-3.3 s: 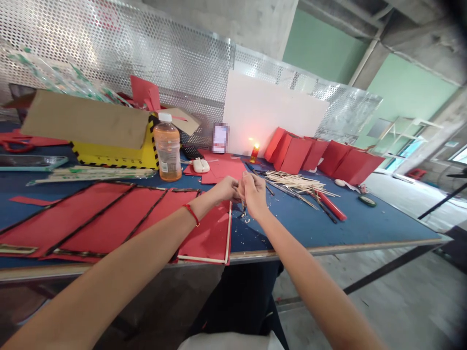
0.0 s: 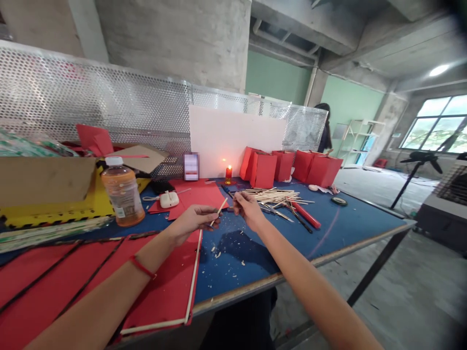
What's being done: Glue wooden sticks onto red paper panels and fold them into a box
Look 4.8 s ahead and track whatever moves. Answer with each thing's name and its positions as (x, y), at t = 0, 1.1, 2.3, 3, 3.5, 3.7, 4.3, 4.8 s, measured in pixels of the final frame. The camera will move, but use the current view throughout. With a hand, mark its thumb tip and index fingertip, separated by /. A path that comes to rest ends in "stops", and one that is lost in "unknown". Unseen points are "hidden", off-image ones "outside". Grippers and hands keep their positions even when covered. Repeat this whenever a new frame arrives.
short wooden stick: (218, 212) (203, 198) (171, 233) (153, 218) (160, 192) (175, 242) (192, 223) (199, 222)
craft knife with brown handle: (231, 194) (227, 212) stops
red paper panel strip with glued sticks: (95, 282) (95, 282) (95, 282) (73, 293) (73, 287) (91, 297) (94, 289) (94, 289)
left hand: (222, 215)/(221, 215) (210, 200)/(205, 201) (167, 239)/(162, 247) (148, 224)/(152, 228) (151, 204)/(155, 212) (170, 243)/(167, 253) (183, 225)/(185, 226) (192, 223)/(195, 223)
right hand: (234, 193)/(235, 201) (218, 256)/(205, 232) (230, 244)/(228, 221) (175, 292)/(165, 286) (179, 215)/(176, 218) (207, 291)/(212, 273) (207, 224)/(205, 209) (212, 206)/(212, 201)

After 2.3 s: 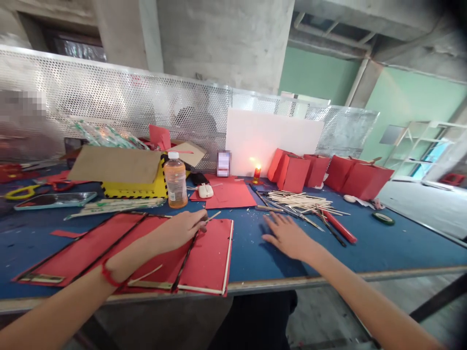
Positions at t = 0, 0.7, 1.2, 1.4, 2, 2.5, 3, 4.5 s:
short wooden stick: (212, 218) (202, 203) (210, 183) (216, 225) (226, 213) (230, 213) stops
red paper panel strip with glued sticks: (142, 249) (143, 248) (146, 244) (158, 253) (164, 246) stops
left hand: (209, 222)/(204, 228) (199, 207)/(200, 211) (204, 191)/(205, 198) (213, 226)/(209, 233) (219, 213)/(220, 214) (224, 213)/(227, 213) (220, 212)/(227, 214) (220, 212)/(227, 215)
right hand: (259, 238)/(257, 217) (217, 265)/(209, 258) (225, 203)/(220, 206) (242, 271)/(245, 258) (240, 216)/(238, 203) (244, 201)/(244, 197) (243, 202)/(242, 198) (240, 216)/(240, 217)

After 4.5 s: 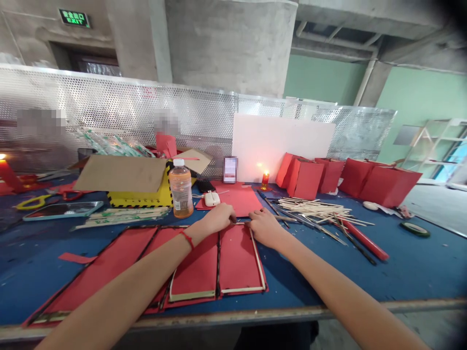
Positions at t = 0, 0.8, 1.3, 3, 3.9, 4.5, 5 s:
short wooden stick: (240, 224) (232, 205) (224, 202) stops
long glue stick with blue tip: (270, 206) (270, 206) (272, 206) (286, 188) stops
left hand: (227, 222)/(235, 225) (224, 209)/(226, 211) (217, 205)/(220, 207) stops
right hand: (250, 227)/(249, 227) (277, 211)/(280, 213) (278, 214)/(278, 216) (284, 196)/(283, 196) (284, 198)/(284, 198) stops

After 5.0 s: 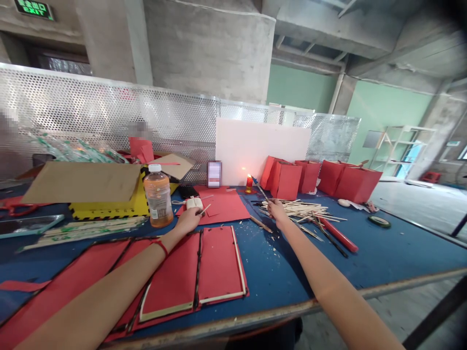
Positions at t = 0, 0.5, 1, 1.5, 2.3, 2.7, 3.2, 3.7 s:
short wooden stick: (205, 209) (205, 209) (205, 209) (206, 210) (206, 210) (206, 209) (203, 207) (196, 202)
long glue stick with blue tip: (263, 193) (264, 194) (264, 194) (264, 195) (263, 195) (263, 194) (257, 180) (245, 178)
right hand: (268, 203)/(267, 201) (268, 203)/(267, 201) (267, 202)/(266, 200) (267, 202)/(266, 200) (268, 202)/(266, 201) (268, 202)/(266, 201) (263, 193)/(261, 186) (259, 152)/(252, 165)

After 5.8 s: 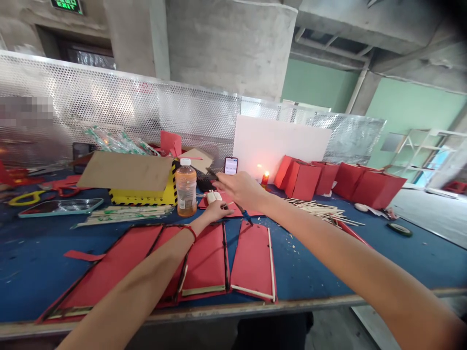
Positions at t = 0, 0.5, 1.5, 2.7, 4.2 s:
long glue stick with blue tip: (229, 195) (250, 187) (290, 180) (288, 184) (288, 187)
left hand: (234, 211)/(227, 213) (238, 220)/(230, 222) (236, 211)/(227, 216) (227, 198)/(228, 204) (228, 215)/(231, 216)
right hand: (216, 184)/(216, 184) (250, 170)/(248, 179) (297, 187)/(295, 187) (298, 189)/(297, 190) (298, 190)/(296, 191)

